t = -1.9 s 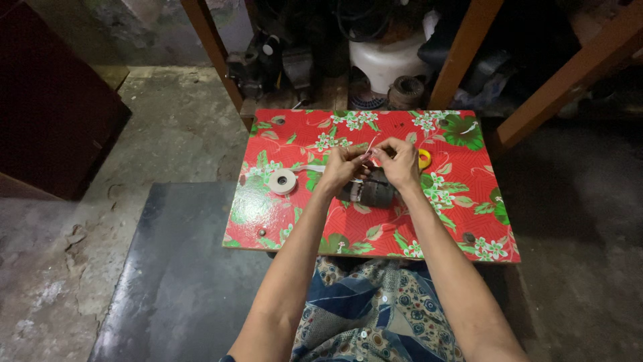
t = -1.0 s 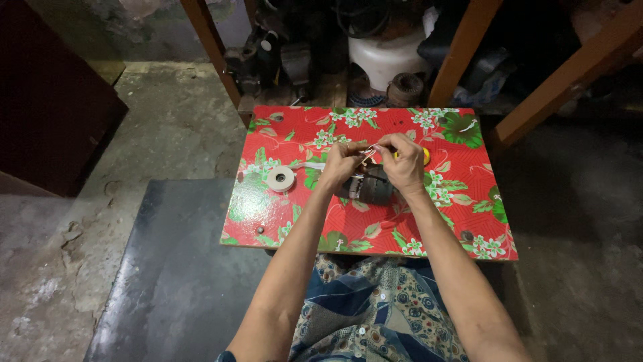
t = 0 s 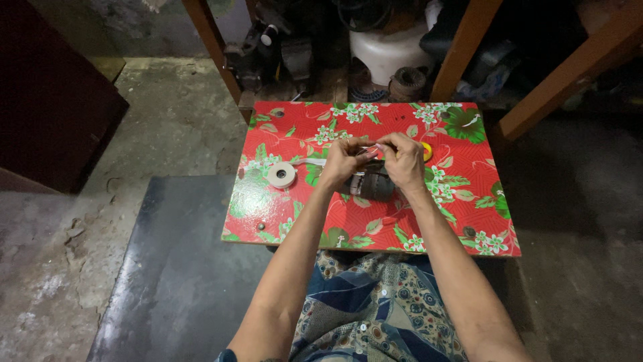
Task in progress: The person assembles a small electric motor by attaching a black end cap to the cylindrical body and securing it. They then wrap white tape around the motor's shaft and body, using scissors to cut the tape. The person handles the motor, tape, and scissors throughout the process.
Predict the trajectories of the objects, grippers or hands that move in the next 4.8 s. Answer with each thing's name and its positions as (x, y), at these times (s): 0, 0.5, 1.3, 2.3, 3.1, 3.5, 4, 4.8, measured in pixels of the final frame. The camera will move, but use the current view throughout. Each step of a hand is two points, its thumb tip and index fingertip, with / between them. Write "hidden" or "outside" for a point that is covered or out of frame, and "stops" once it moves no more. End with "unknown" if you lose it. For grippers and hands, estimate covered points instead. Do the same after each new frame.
right hand: (382, 145)/(381, 141) (380, 147)/(381, 143) (383, 146)/(382, 144) (383, 152)/(382, 148) (373, 156)/(381, 149) (378, 154)/(382, 152) (377, 159)/(382, 157) (382, 156)/(383, 159)

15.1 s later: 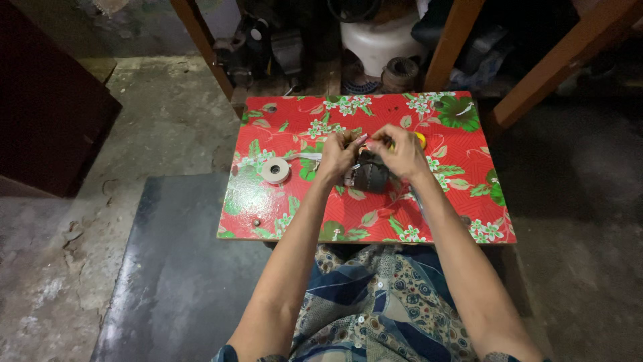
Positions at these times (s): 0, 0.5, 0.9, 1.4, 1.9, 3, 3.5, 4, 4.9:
small dark cylindrical electric motor: (363, 175) (361, 177) (363, 170) (360, 166) (361, 165) (368, 163) (367, 162) stops
left hand: (363, 140)/(361, 148) (364, 140)/(362, 148) (327, 118)/(343, 116) (317, 133)/(335, 131) (317, 145)/(317, 135) (348, 164)/(338, 143) (348, 164)/(338, 145) (348, 164)/(339, 145) (355, 167)/(335, 142)
right hand: (370, 145)/(377, 140) (369, 147)/(373, 143) (400, 166)/(404, 140) (375, 168)/(394, 143) (354, 187)/(391, 143) (361, 181)/(398, 142) (360, 176)/(397, 142) (359, 178)/(394, 142) (359, 173)/(389, 137)

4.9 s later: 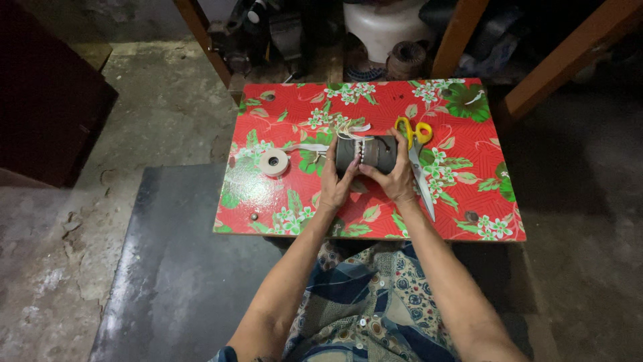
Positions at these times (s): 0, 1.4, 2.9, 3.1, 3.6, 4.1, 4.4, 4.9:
small dark cylindrical electric motor: (366, 154) (360, 155) (361, 155) (364, 154) (364, 153) (365, 152) (375, 150) (380, 147)
left hand: (356, 161)/(335, 135) (369, 171)/(334, 135) (365, 166)/(338, 136) (343, 156)/(334, 134) (331, 153)/(335, 136) (329, 152)/(337, 136) (345, 149)/(344, 131) (362, 154)/(343, 128)
right hand: (360, 168)/(393, 130) (395, 138)/(388, 133) (392, 140)/(392, 130) (388, 149)/(397, 127) (351, 170)/(397, 131) (357, 167)/(393, 132) (367, 166)/(401, 134) (399, 161)/(401, 134)

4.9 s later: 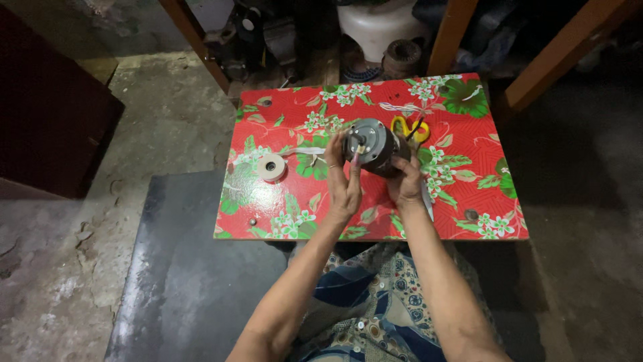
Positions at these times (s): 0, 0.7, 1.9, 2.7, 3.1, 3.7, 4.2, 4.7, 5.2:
small dark cylindrical electric motor: (376, 148) (360, 164) (366, 159) stops
left hand: (357, 156)/(336, 131) (329, 165)/(336, 150) (384, 199)/(354, 146) (370, 191)/(349, 150) (365, 192)/(348, 145) (375, 193)/(344, 140) (365, 191)/(347, 144) (376, 189)/(346, 141) (367, 188)/(348, 145)
right hand: (396, 161)/(397, 134) (385, 160)/(378, 148) (402, 154)/(391, 148) (364, 174)/(361, 133) (364, 173)/(359, 130) (353, 170)/(364, 124) (383, 175)/(345, 136) (375, 173)/(345, 127) (384, 152)/(370, 116)

